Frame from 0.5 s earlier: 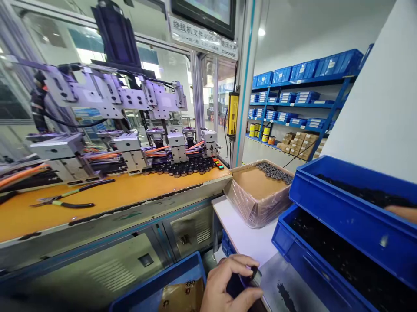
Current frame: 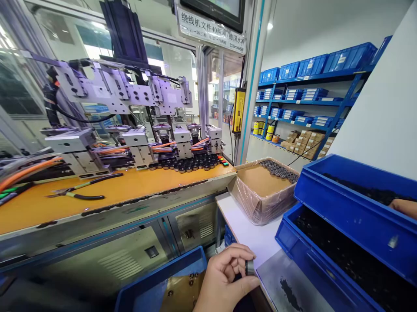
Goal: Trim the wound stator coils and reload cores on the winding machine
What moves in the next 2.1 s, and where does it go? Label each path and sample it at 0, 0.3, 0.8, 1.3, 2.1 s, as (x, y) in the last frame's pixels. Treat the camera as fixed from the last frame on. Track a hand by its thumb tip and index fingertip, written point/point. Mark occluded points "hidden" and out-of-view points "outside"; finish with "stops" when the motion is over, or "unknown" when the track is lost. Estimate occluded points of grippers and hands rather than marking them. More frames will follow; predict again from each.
silver stator core: (250, 268) (240, 268) (252, 272) (263, 270) (272, 285)
black plastic end cap: (246, 268) (236, 268) hidden hidden hidden
black plastic end cap: hidden hidden (278, 266) (275, 269) (272, 277)
left hand: (260, 283)/(253, 260) (250, 283)/(243, 261) (262, 291)/(257, 262) (276, 289)/(267, 259) (277, 299)/(274, 273)

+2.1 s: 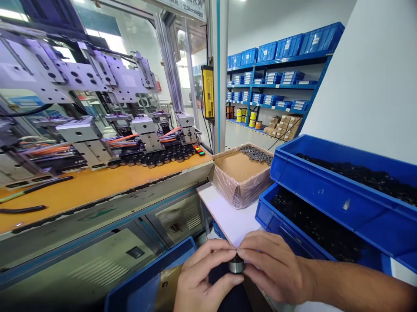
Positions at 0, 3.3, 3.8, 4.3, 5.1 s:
silver stator core: hidden hidden hidden (247, 180) (220, 266)
left hand: (243, 277)/(239, 254) (221, 165)/(220, 164) (255, 162)/(253, 159) (249, 184)/(249, 176) (225, 280)/(223, 253)

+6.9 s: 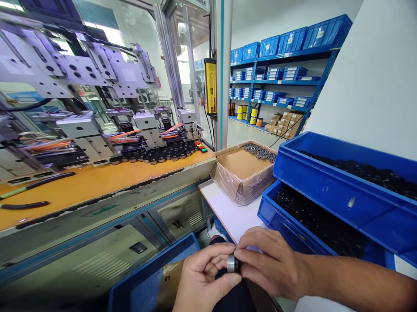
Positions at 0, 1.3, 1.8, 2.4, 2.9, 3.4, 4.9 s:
silver stator core: (231, 263) (227, 260) (227, 253) (227, 258) (233, 255) (236, 261) (248, 259)
black plastic end cap: (237, 263) (223, 258) (224, 255) (223, 258) hidden hidden hidden
black plastic end cap: hidden hidden hidden (238, 256) (240, 254) (242, 260) (247, 252)
left hand: (242, 279)/(235, 250) (238, 281)/(224, 262) (224, 290)/(236, 245) (238, 273)/(234, 247) (242, 269)/(238, 244) (251, 275)/(237, 250) (235, 261)/(239, 245)

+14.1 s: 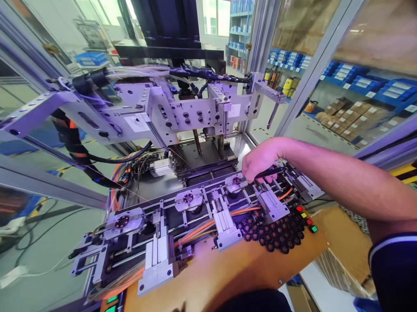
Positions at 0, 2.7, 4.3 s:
black and green cutting pliers: (262, 175) (217, 286) outside
copper-wound stator: (122, 222) (122, 222) (110, 229)
right hand: (248, 184)/(254, 184) (214, 300)/(211, 303) (170, 213)/(172, 205)

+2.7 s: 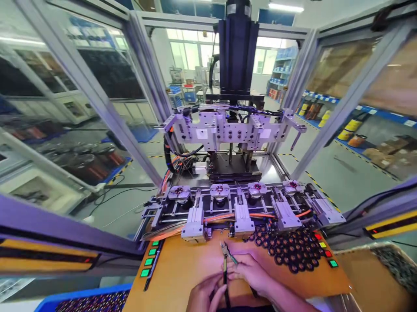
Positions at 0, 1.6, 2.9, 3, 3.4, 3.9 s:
copper-wound stator: (180, 191) (176, 191) (181, 257) (182, 256) (179, 263) (183, 272)
copper-wound stator: (220, 187) (218, 186) (208, 252) (209, 252) (207, 256) (207, 270)
left hand: (224, 288)/(227, 277) (182, 193)/(182, 186) (182, 265)/(171, 253) (183, 264)/(173, 251) (184, 264)/(171, 249) (190, 269)/(186, 261)
right hand: (224, 265)/(220, 273) (210, 191)/(211, 187) (215, 256)/(204, 243) (215, 256)/(204, 243) (214, 260)/(202, 248) (207, 274)/(200, 269)

